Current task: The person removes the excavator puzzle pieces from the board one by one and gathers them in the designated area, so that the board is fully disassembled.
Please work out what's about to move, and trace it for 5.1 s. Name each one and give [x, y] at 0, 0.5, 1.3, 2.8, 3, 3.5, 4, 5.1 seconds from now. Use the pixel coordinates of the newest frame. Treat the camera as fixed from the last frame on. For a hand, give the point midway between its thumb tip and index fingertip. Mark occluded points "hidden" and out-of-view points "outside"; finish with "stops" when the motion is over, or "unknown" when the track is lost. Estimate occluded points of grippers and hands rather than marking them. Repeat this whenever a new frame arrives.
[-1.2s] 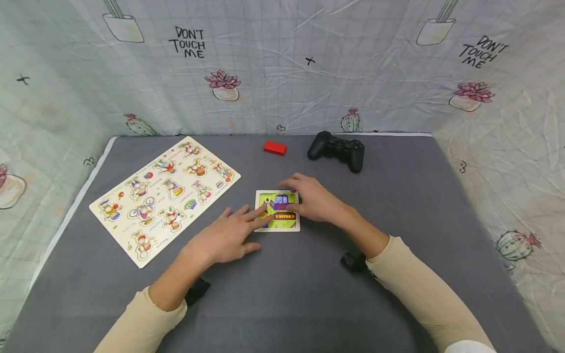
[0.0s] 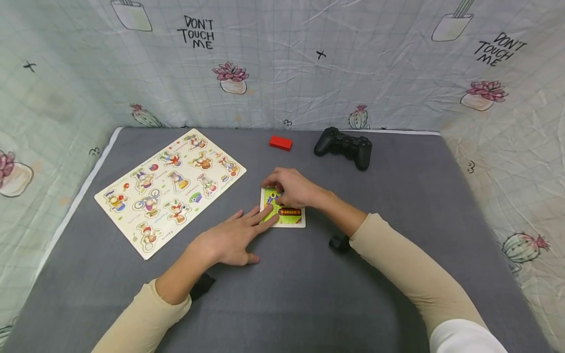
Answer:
green corner puzzle piece with excavator arm: [269, 194] [270, 193] [270, 194] [273, 190] [276, 189] [287, 188] [300, 187] [313, 191]
right hand: [267, 194] [267, 194] [267, 195] [270, 189] [273, 189] [285, 188] [297, 187] [311, 190]

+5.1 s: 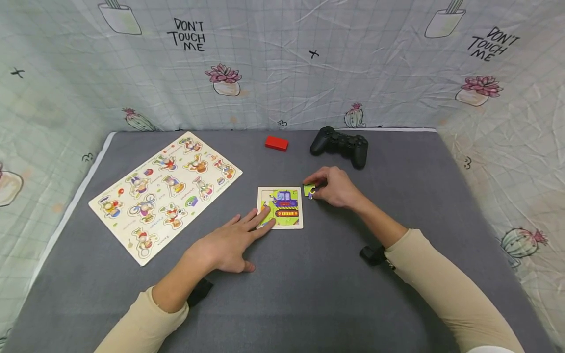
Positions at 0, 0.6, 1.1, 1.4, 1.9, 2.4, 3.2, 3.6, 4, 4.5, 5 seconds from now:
right hand: [307, 190] [307, 190] [308, 190] [307, 190] [295, 190] [280, 193] stops

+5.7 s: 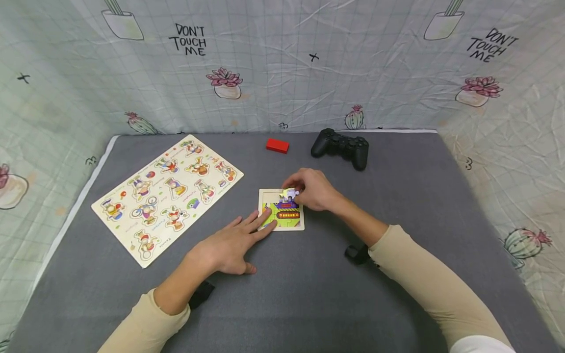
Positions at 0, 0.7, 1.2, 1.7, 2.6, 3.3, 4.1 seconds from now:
puzzle piece with purple excavator cab: [289, 194] [304, 191] [315, 189] [325, 191] [327, 193] [327, 192] [321, 191]
right hand: [287, 194] [301, 192] [313, 190] [326, 191] [326, 192] [327, 192] [304, 193]

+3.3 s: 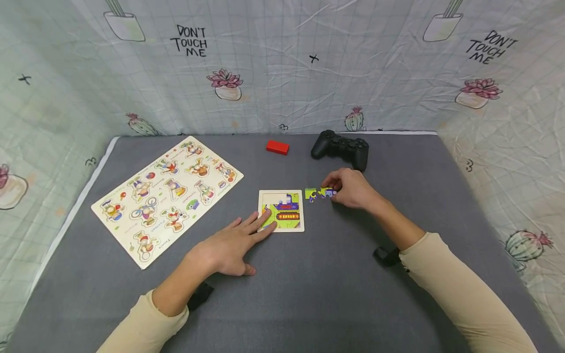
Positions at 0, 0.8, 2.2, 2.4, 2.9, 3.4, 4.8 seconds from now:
green corner puzzle piece with cab edge: [294, 198] [294, 198] [294, 198] [294, 198] [294, 198] [293, 198] [328, 192]
right hand: [327, 193] [304, 194] [289, 203] [289, 202] [289, 201] [291, 199] [325, 192]

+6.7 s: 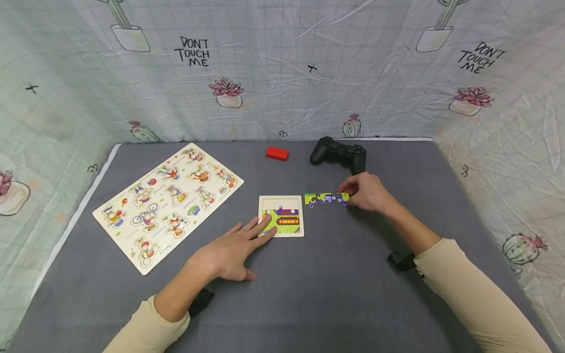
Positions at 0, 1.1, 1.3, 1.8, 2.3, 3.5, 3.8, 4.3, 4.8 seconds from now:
right hand: [341, 197] [331, 196] [322, 197] [289, 207] [270, 214] [268, 214] [268, 214] [267, 215] [274, 213]

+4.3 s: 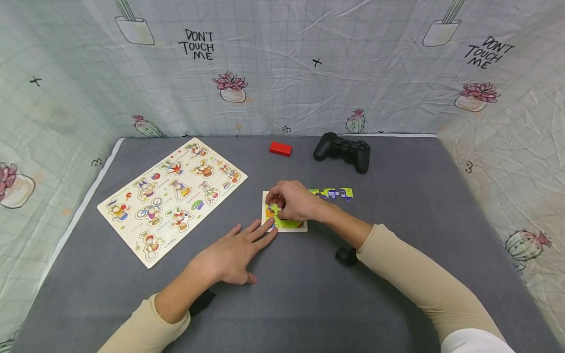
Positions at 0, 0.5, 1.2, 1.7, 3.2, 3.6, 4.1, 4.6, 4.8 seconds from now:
green and orange puzzle piece: [273, 210] [280, 207] [298, 206] [311, 208] [318, 210] [318, 210] [316, 210] hidden hidden
right hand: [271, 211] [278, 208] [296, 207] [310, 208] [317, 212] [317, 211] [309, 210] [290, 210] [286, 209]

